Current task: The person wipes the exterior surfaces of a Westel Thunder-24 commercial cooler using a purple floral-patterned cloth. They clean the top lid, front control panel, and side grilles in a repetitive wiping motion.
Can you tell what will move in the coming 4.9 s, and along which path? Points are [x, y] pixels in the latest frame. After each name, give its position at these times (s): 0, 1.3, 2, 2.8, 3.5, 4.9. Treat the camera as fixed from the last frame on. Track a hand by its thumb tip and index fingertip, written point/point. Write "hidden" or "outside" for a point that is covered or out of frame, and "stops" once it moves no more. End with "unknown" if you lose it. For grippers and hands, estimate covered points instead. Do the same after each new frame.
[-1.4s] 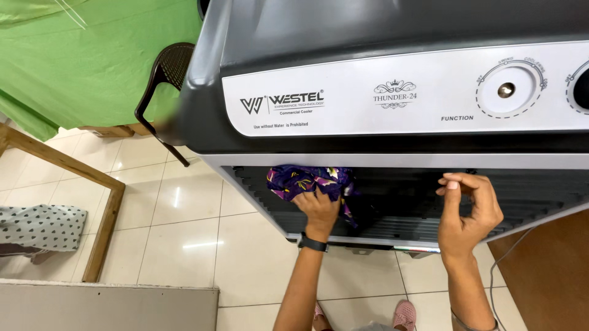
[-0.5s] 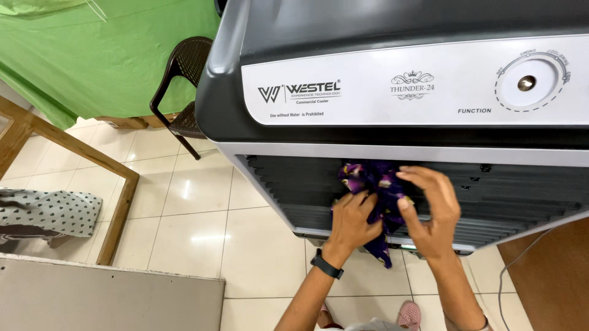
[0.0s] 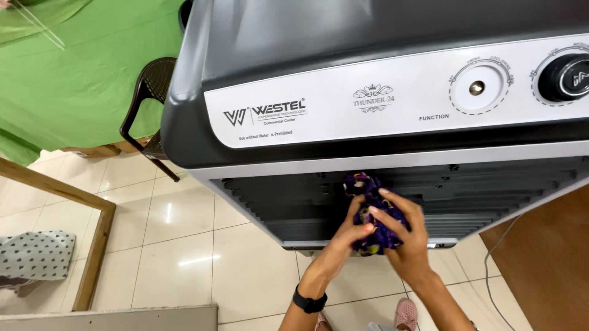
purple floral cloth: [375, 216] outside [523, 183] [449, 195] [460, 196] [426, 205]
left hand: [371, 222]/[374, 191] [363, 93]/[348, 50] unknown
right hand: [377, 231]/[374, 206] [588, 167]/outside [497, 187]/[523, 172] [434, 205]/[451, 187] [453, 205]/[462, 183] [414, 217]/[419, 194]

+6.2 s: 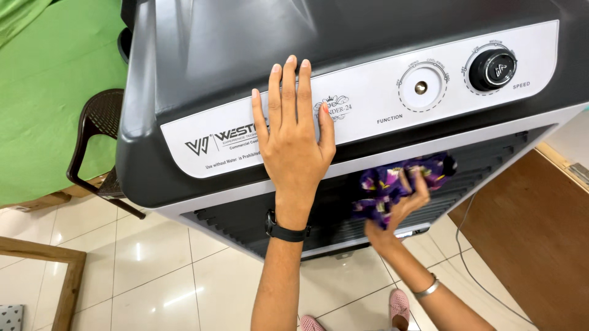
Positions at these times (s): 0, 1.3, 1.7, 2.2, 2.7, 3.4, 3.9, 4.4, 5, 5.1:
purple floral cloth: [398, 186] [358, 204] [481, 171] [445, 185] [423, 198] [373, 217] [355, 225] [504, 165] [398, 211] [427, 203]
left hand: [320, 106]/[303, 64] [320, 104]/[305, 64] [317, 107]/[304, 67] [317, 108]/[302, 67] [334, 162]/[315, 138] [332, 167]/[317, 144] [331, 169]/[326, 147] [327, 174]/[318, 151] [334, 175]/[324, 151] [334, 175]/[325, 151]
right hand: [375, 183]/[404, 170] [362, 212]/[353, 202] [476, 171]/[493, 162] [434, 197]/[445, 183] [415, 206]/[430, 193] [364, 231]/[383, 205] [368, 232]/[363, 217] [488, 165]/[514, 155] [390, 212]/[386, 208] [427, 200]/[432, 194]

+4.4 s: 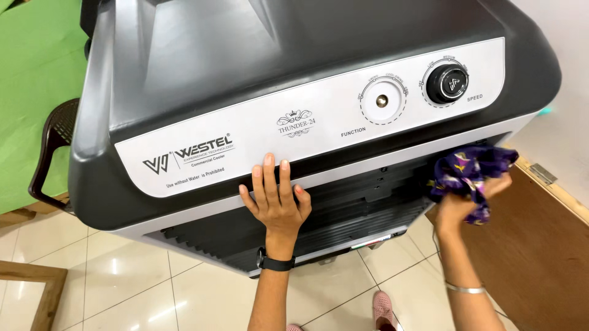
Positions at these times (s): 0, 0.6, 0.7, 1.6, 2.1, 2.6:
purple floral cloth: [469, 175] [370, 218] [399, 210] [311, 234] [426, 205] [352, 224]
right hand: [455, 175]/[478, 165] [363, 220]/[359, 215] [399, 207]/[403, 201] [281, 252]/[283, 245] [424, 200]/[430, 192] [342, 226]/[347, 216]

